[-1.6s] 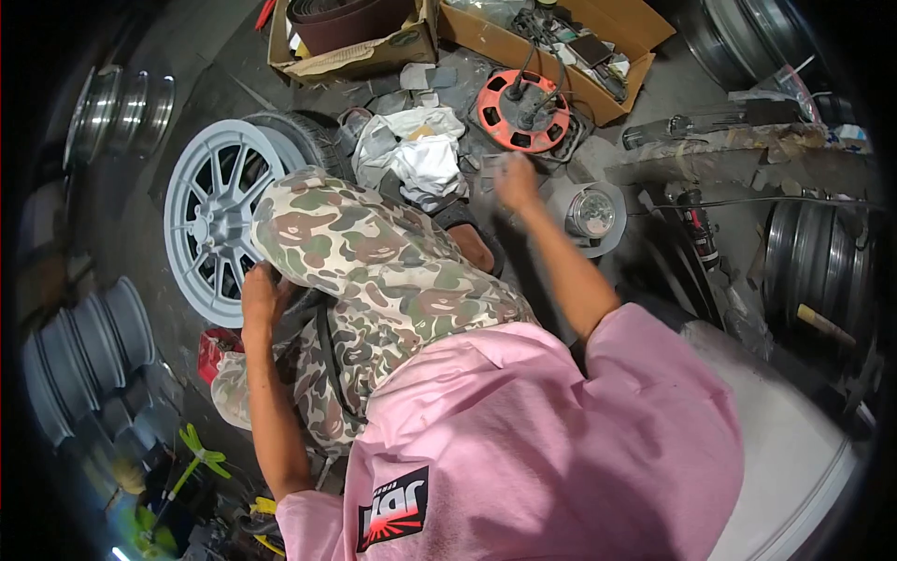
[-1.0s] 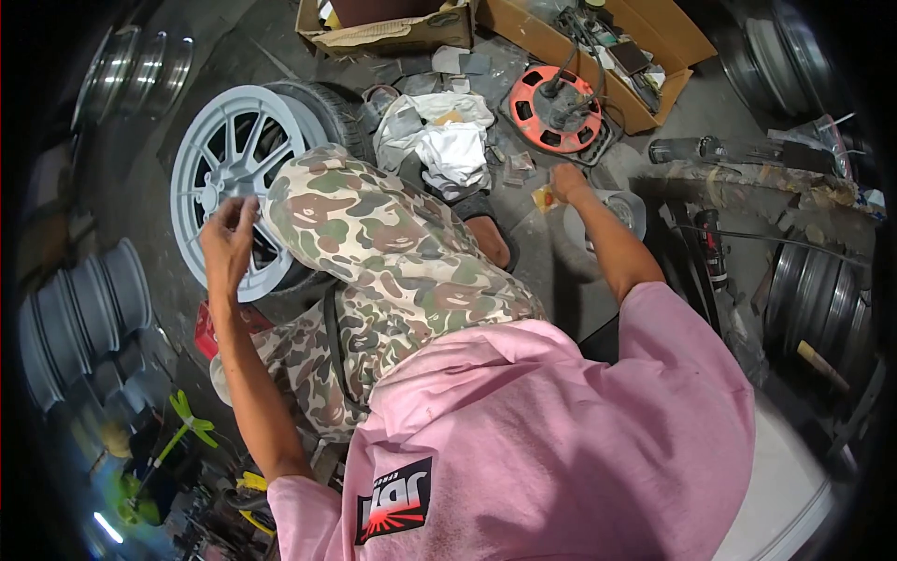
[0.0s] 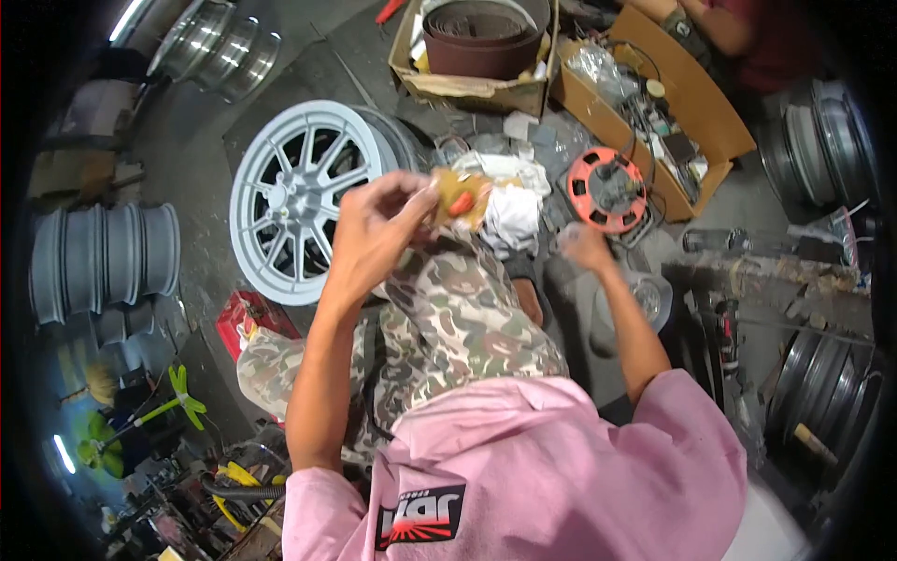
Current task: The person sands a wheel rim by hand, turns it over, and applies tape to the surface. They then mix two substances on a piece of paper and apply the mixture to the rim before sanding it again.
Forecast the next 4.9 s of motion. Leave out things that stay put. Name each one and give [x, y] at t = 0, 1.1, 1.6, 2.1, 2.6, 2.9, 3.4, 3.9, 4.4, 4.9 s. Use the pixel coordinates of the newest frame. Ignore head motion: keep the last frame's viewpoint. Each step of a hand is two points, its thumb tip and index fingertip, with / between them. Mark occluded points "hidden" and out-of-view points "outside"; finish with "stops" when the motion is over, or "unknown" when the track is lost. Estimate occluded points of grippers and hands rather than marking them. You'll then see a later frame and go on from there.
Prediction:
yellow paper with orange putty: [461, 201] [314, 212] [294, 206] [334, 217] [359, 218] [366, 201] [394, 101] [365, 133] [378, 197] [371, 178]
thin metal putty blade: hidden [538, 97] [312, 137] [332, 144] [371, 129] [394, 115] [451, 100] [428, 61] [400, 129] [411, 136]
left hand: [432, 192]/[436, 196] [283, 220]/[297, 213] [275, 213]/[284, 205] [313, 218]/[320, 214] [332, 219]/[343, 213] [330, 191]/[345, 196] [382, 170]/[384, 171] [320, 134]/[348, 121] [366, 178]/[373, 171] [365, 162]/[369, 164]
right hand: [561, 238]/[561, 238] [512, 130]/[521, 134] [293, 176]/[304, 181] [322, 184]/[334, 188] [358, 174]/[371, 182] [376, 157]/[384, 167] [429, 76]/[426, 82] [398, 101]/[396, 109] [381, 165]/[387, 163] [384, 159]/[387, 157]

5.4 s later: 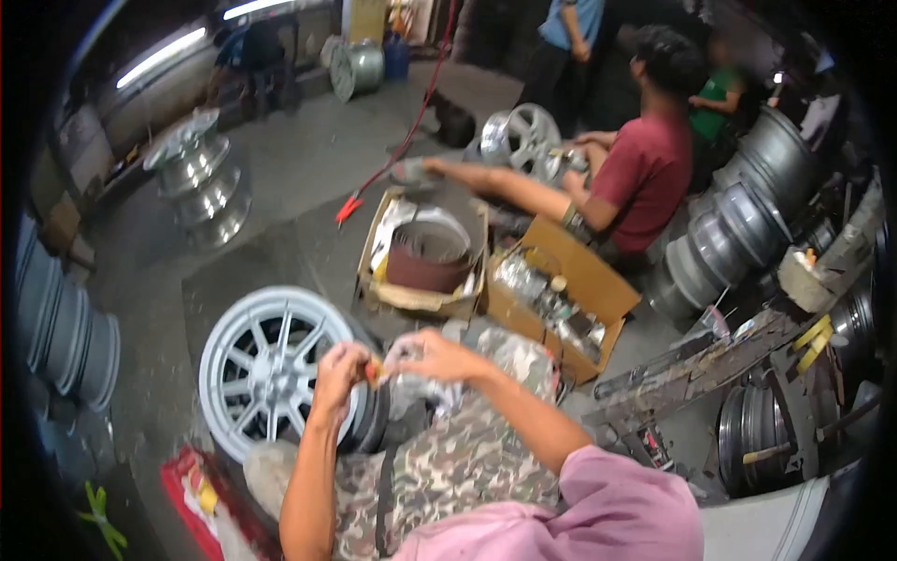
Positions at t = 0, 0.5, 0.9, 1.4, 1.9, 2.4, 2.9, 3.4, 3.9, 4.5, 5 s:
yellow paper with orange putty: [374, 370] [383, 391] [396, 390] [355, 351] [336, 337] [340, 337] [340, 337] [341, 335] [333, 333] stops
thin metal putty blade: [413, 347] [412, 351] [415, 351] [411, 316] [370, 338] [368, 345] [366, 351] [366, 352] [357, 353] stops
left hand: [362, 353]/[365, 357] [367, 375]/[373, 383] [379, 383]/[390, 387] [339, 352]/[352, 357] [319, 341]/[333, 336] [324, 341]/[337, 334] [329, 344]/[338, 334] [329, 343]/[339, 334] [325, 339]/[332, 329] stops
right hand: [396, 368]/[393, 366] [397, 368]/[404, 371] [401, 365]/[398, 365] [398, 328]/[399, 326] [388, 345]/[377, 332] unknown

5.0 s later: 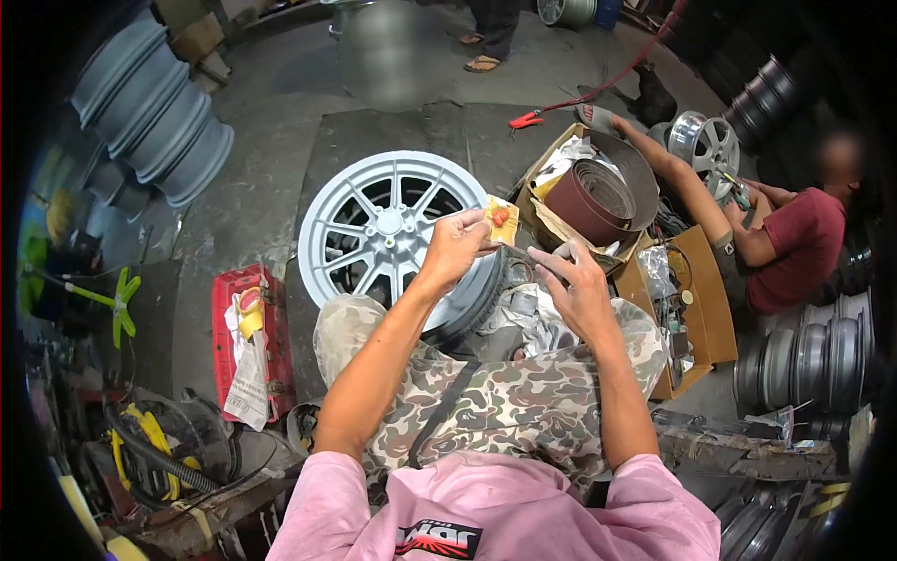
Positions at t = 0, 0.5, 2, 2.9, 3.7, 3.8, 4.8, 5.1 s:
yellow paper with orange putty: [500, 220] [501, 219] [500, 214] [501, 214] [499, 212] [499, 211] [491, 204] [493, 203]
thin metal putty blade: [523, 252] [523, 251] [525, 245] [527, 245] [526, 245] [529, 243] [524, 235] [524, 234]

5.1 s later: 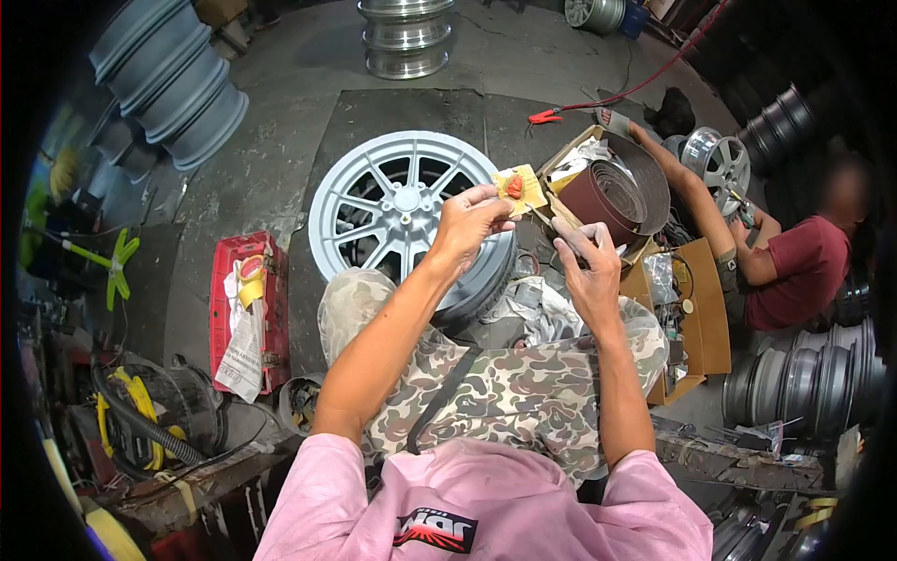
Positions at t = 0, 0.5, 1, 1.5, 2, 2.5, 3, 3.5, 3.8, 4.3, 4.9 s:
yellow paper with orange putty: [519, 189] [518, 189] [516, 189] [518, 189] [516, 187] [506, 184] [519, 196] [522, 200] [518, 197] [517, 194] [533, 201]
thin metal putty blade: [548, 222] [545, 224] [548, 224] [550, 225] [548, 226] [546, 225] [546, 228] [546, 229] [546, 228] [549, 227] [564, 235]
left hand: [510, 203]/[510, 194] [507, 202]/[507, 191] [507, 201]/[507, 191] [507, 201]/[505, 190] [507, 201]/[507, 190] [500, 198]/[497, 187] [510, 210]/[504, 196] [513, 212]/[508, 197] [508, 209]/[506, 196] [508, 208]/[505, 194] [526, 214]/[520, 200]
right hand: [562, 246]/[560, 221] [562, 246]/[559, 222] [563, 246]/[560, 225] [566, 243]/[562, 226] [562, 243]/[556, 229] [563, 249]/[562, 227] [561, 249]/[559, 225] [559, 249]/[557, 226] [562, 251]/[560, 229] [566, 251]/[564, 229] [578, 257]/[578, 238]

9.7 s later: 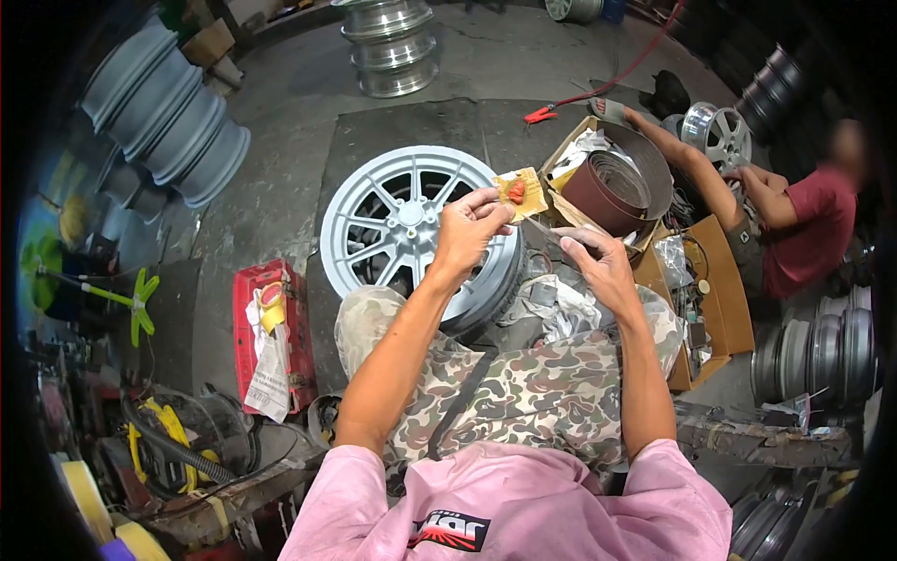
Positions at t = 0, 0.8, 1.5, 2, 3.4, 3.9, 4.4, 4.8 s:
yellow paper with orange putty: [520, 194] [504, 185] [502, 183] [505, 185] [509, 307] [385, 323] [370, 308] [369, 306]
thin metal putty blade: [548, 231] [555, 227] [541, 219] [540, 219] [520, 179] [418, 152] [408, 152] [408, 153]
left hand: [511, 209]/[510, 193] [498, 201]/[498, 193] [495, 199]/[491, 188] [498, 200]/[496, 190] [467, 327]/[492, 297] [362, 356]/[374, 318] [348, 345]/[353, 310] [348, 341]/[353, 308]
right hand: [566, 241]/[559, 233] [567, 241]/[563, 223] [565, 242]/[561, 220] [562, 243]/[558, 220] [547, 194]/[540, 177] [434, 155]/[423, 147] [424, 150]/[412, 144] [425, 151]/[413, 145]

